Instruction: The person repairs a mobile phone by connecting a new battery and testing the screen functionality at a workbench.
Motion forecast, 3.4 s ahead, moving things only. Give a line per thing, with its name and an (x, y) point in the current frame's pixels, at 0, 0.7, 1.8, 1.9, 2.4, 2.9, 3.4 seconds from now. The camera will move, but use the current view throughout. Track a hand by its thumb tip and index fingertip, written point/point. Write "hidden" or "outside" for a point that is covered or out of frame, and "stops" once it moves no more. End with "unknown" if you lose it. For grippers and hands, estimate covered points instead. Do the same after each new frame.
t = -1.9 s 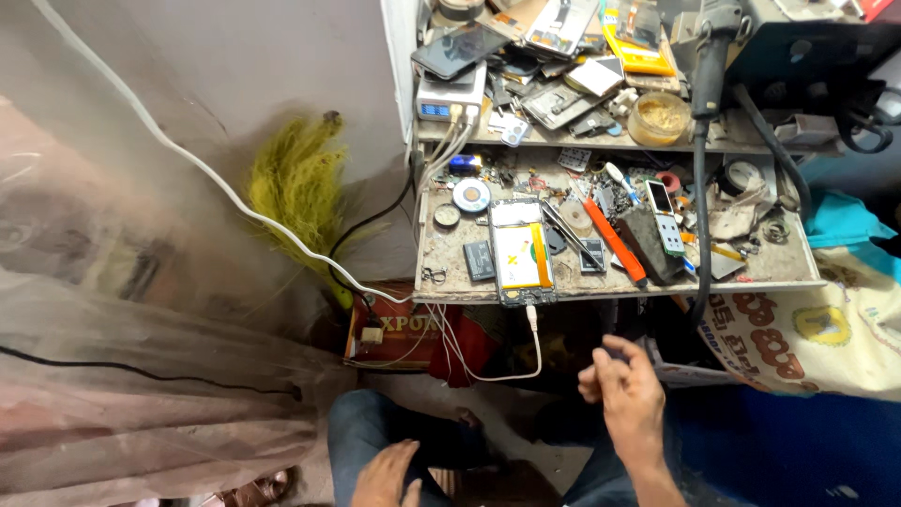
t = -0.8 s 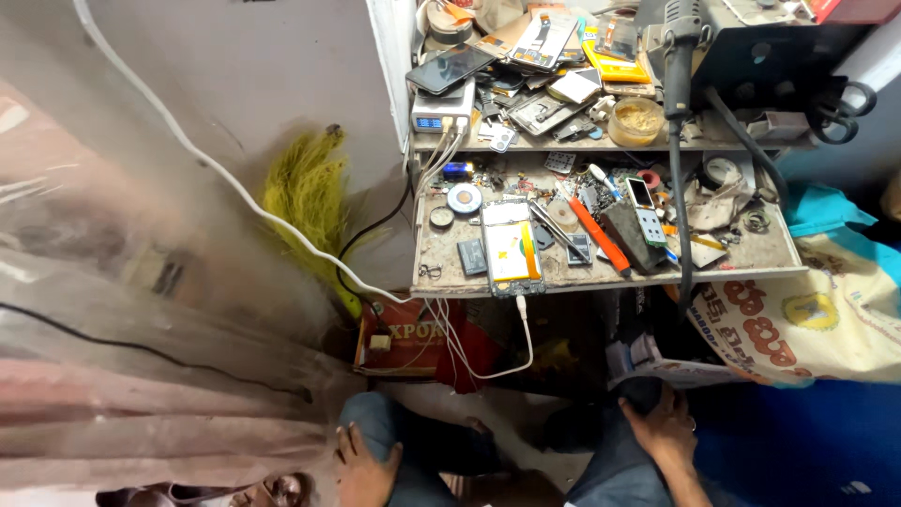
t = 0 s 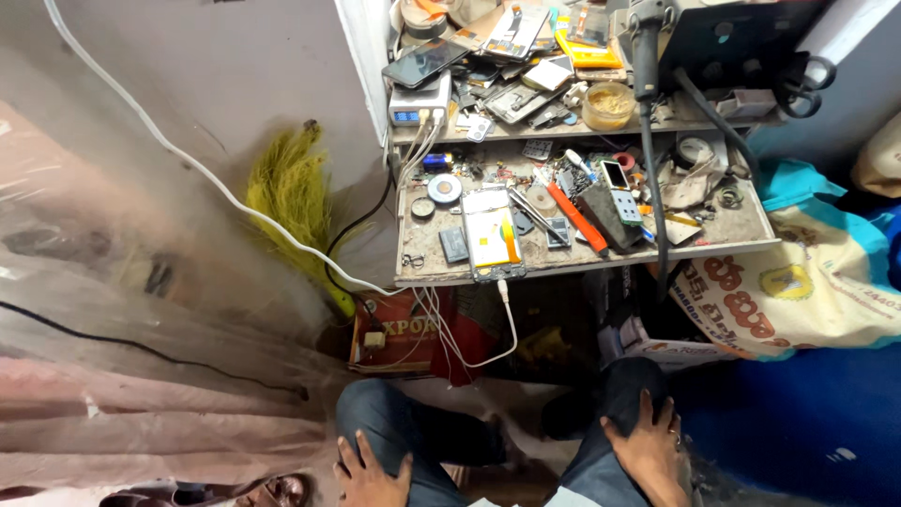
small green and white keypad phone: (619, 193) (619, 193) (619, 193) (619, 193) (613, 197) (639, 173) (545, 210)
left hand: (409, 457)/(355, 427) (397, 446)/(335, 425) (379, 424)/(336, 413) (378, 422)/(336, 414) (378, 421)/(332, 410) stops
right hand: (603, 423)/(647, 390) (610, 404)/(641, 367) (621, 349)/(628, 345) (641, 312)/(646, 313) (607, 228)/(636, 213) (653, 197)/(657, 196) (564, 242)/(567, 236)

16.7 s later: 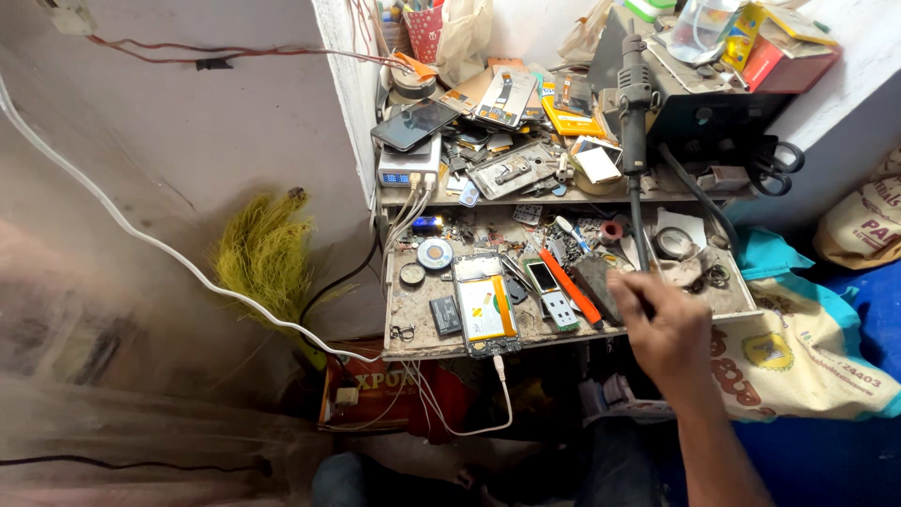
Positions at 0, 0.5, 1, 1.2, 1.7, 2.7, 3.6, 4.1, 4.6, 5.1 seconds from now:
grey metal phone frame: (512, 170) (512, 170) (512, 170) (512, 170) (517, 168) (559, 89) (575, 94) (584, 97) stops
right hand: (612, 287)/(614, 285) (663, 420)/(660, 402) (596, 481)/(628, 433) (591, 465)/(631, 425) (595, 447)/(639, 420) (595, 435)/(638, 411) (600, 437)/(643, 412) (595, 436)/(637, 409) stops

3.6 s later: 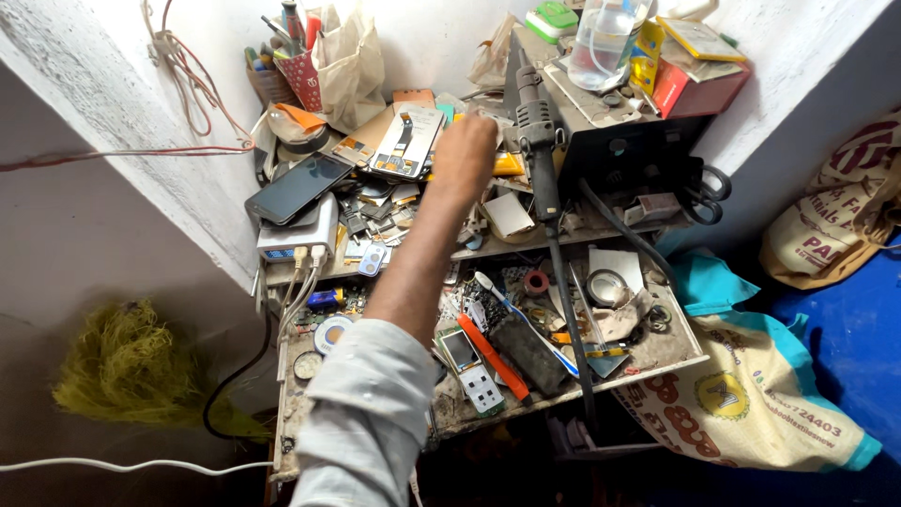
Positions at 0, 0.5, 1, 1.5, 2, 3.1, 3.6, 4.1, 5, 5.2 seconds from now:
left hand: (483, 136)/(485, 137) (422, 215)/(414, 216) (443, 244)/(429, 245) (408, 191)/(412, 184) (397, 194)/(405, 183) (442, 219)/(420, 211) (444, 223)/(410, 213) (428, 205)/(408, 202) (367, 206)/(343, 243) (319, 336)/(290, 388)

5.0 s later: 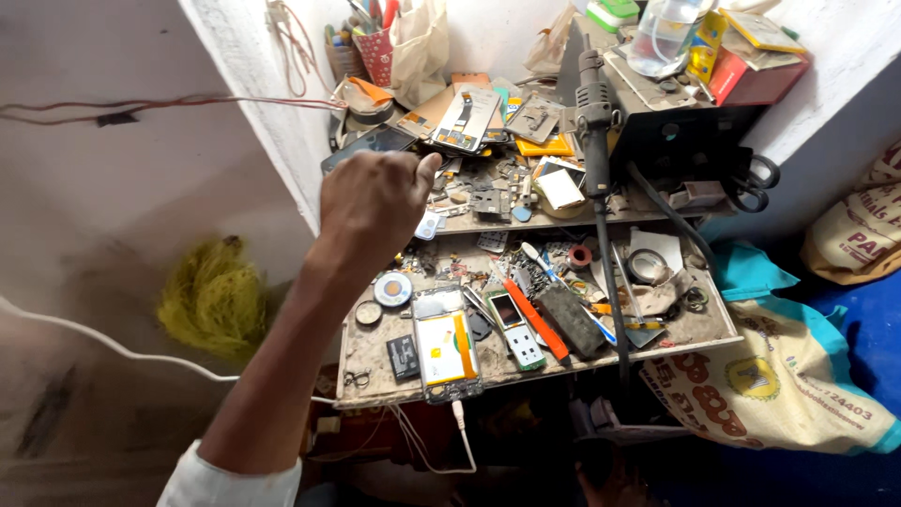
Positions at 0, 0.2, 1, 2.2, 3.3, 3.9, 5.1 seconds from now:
left hand: (436, 159)/(409, 194) (400, 259)/(370, 305) outside outside (394, 353)/(392, 333) (420, 213)/(426, 219) outside
right hand: (575, 457)/(617, 425) (576, 456)/(615, 427) (586, 476)/(588, 450) outside/(599, 466) (577, 492)/(609, 453) (589, 487)/(613, 459) unknown

